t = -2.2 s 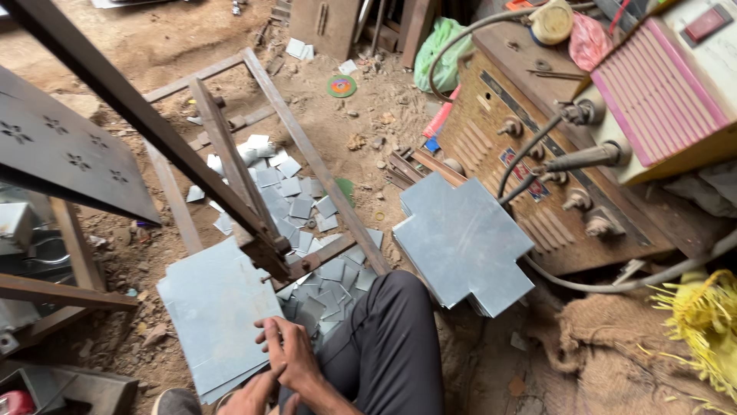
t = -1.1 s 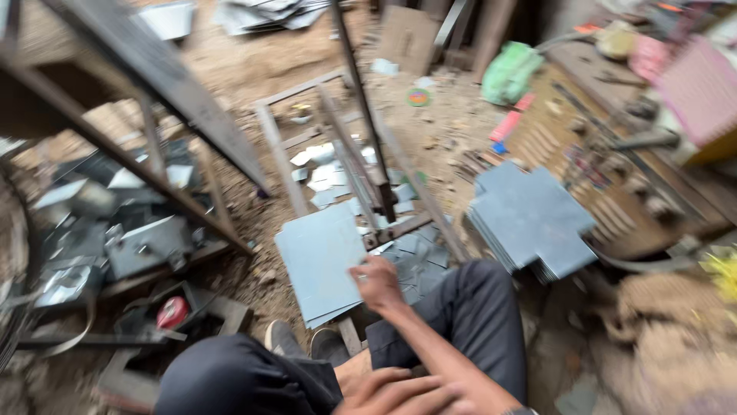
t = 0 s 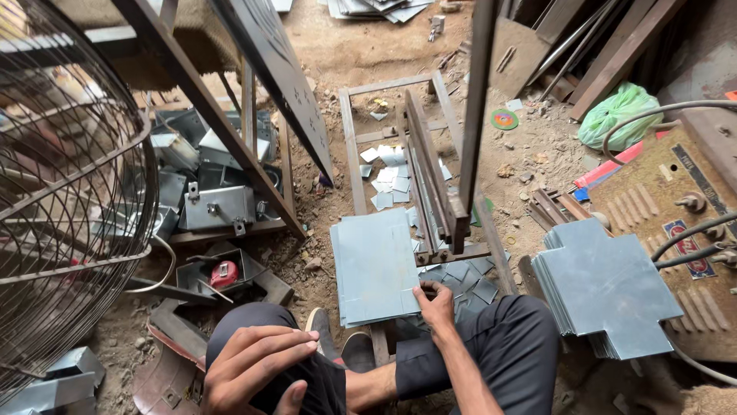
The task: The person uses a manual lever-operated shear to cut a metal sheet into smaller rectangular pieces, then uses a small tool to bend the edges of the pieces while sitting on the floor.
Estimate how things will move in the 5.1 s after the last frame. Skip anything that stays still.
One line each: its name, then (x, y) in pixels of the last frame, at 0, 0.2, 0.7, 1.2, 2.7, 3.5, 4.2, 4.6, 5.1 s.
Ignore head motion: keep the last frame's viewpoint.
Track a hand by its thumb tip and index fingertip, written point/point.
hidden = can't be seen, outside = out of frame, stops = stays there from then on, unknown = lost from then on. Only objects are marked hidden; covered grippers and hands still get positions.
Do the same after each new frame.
rectangular galvanized metal sheet: (377, 264) (375, 262) (371, 185) (363, 196) (388, 250) (391, 249) (385, 248) (393, 251) (385, 258)
left hand: (309, 376)/(308, 343) (301, 362)/(301, 331) (302, 375)/(301, 344) (304, 369)/(301, 349) (294, 366)/(298, 350) (287, 362)/(305, 352) (298, 374)/(304, 356) (299, 368)/(302, 353) (299, 360)/(303, 346)
right hand: (416, 290)/(421, 288) (408, 287)/(410, 277) (399, 213)/(403, 193) (383, 189)/(384, 176) (410, 263)/(419, 253) (408, 295)/(407, 283) (413, 298)/(412, 283) (413, 279)/(420, 267) (413, 276)/(424, 263)

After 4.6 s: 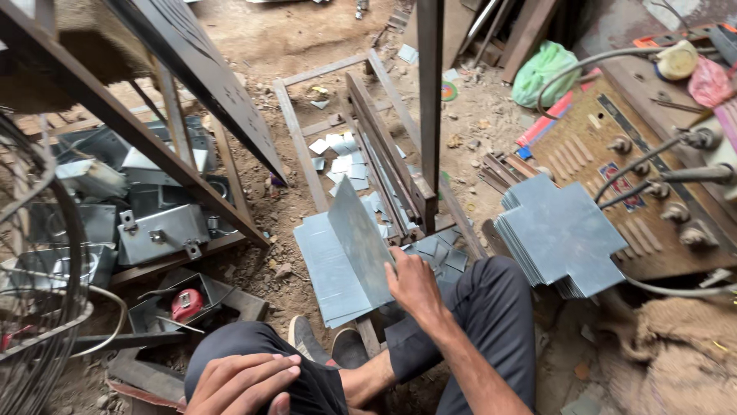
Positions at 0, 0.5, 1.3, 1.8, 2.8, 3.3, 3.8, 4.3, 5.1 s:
rectangular galvanized metal sheet: (360, 240) (353, 248) (357, 246) (394, 275) (366, 192) (359, 184) (362, 191) (371, 183) (396, 176)
long steel shear lever: (430, 92) (430, 92) (430, 92) (430, 92) (410, 26) (401, 21) (429, 41) (556, 215) (414, 28)
left hand: (291, 383)/(292, 367) (289, 374)/(290, 360) (290, 367)/(291, 350) (369, 322)/(330, 324) (357, 229)/(353, 236) (353, 220)/(350, 223) (356, 223)/(354, 229) (357, 218)/(355, 219) (379, 211)/(374, 210)
right hand: (386, 263)/(390, 250) (385, 260)/(393, 245) (379, 250)/(381, 236) (437, 282)/(429, 277) (430, 83)/(419, 121) (424, 86)/(416, 122) (466, 101)/(450, 127) (523, 166)/(508, 206) (441, 43)/(428, 87)

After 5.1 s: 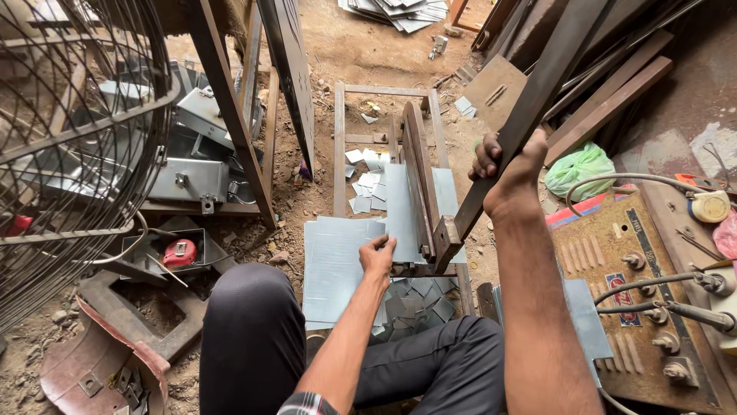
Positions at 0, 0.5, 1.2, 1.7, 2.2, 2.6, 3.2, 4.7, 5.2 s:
long steel shear lever: (532, 104) (533, 105) (560, 355) (537, 401) (523, 414) (579, 280) (530, 113) (527, 136) (525, 134)
left hand: (394, 240)/(389, 237) (398, 237)/(393, 235) (398, 235)/(371, 231) (406, 242)/(393, 242) (403, 240)/(394, 243) (403, 240)/(394, 244) (402, 242)/(393, 246) stops
right hand: (530, 120)/(504, 152) (530, 119)/(508, 152) (519, 262)/(497, 262) (538, 351)/(509, 370) (530, 355)/(500, 375) (549, 236)/(523, 277) (542, 133)/(509, 149) (570, 135)/(512, 144) (568, 132)/(514, 153)

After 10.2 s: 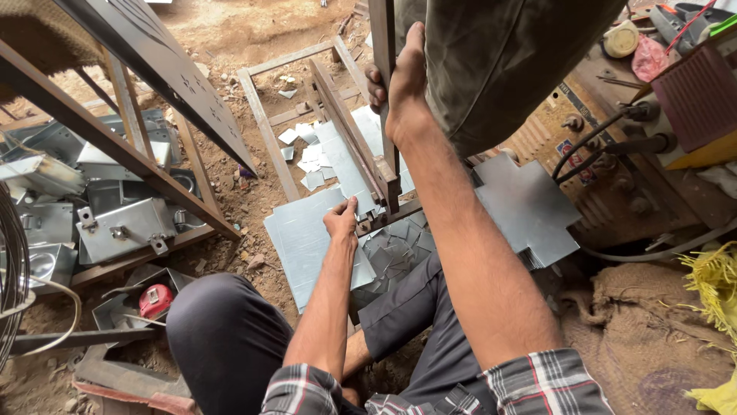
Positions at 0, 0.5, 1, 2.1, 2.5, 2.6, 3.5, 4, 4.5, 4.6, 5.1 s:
rectangular galvanized metal sheet: (363, 159) (368, 161) (347, 186) (325, 199) (305, 170) (306, 167) stops
long steel shear lever: (383, 48) (387, 44) (381, 40) (389, 24) (377, 8) (380, 5) (381, 5) (387, 4) (380, 11) (382, 12) outside
left hand: (354, 199)/(351, 202) (353, 203)/(350, 207) (339, 229)/(336, 232) (314, 225)/(306, 224) (283, 190)/(273, 196) (280, 186)/(271, 192) stops
right hand: (424, 25)/(384, 70) (423, 24)/(385, 68) (424, 23)/(380, 70) (425, 22)/(382, 63) (406, 17)/(378, 72) (407, 17)/(378, 73) (412, 18)/(379, 69) (416, 19)/(382, 68) (414, 23)/(380, 76) stops

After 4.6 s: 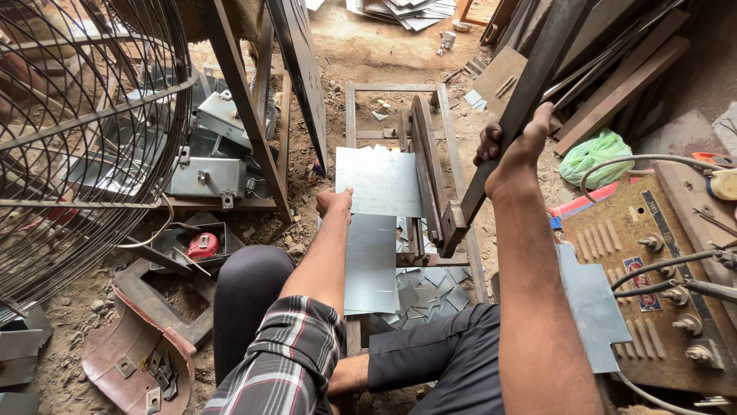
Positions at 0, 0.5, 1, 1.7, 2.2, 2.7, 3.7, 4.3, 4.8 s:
long steel shear lever: (533, 83) (538, 71) (537, 77) (538, 81) (536, 82) (532, 82) (537, 86) (576, 133) (566, 399)
right hand: (558, 102)/(507, 135) (554, 102)/(508, 131) (556, 104)/(507, 139) (562, 101)/(512, 130) (559, 102)/(509, 135) (557, 104)/(508, 134) (556, 107)/(508, 141) (551, 188)/(517, 224) (551, 322)/(520, 343)

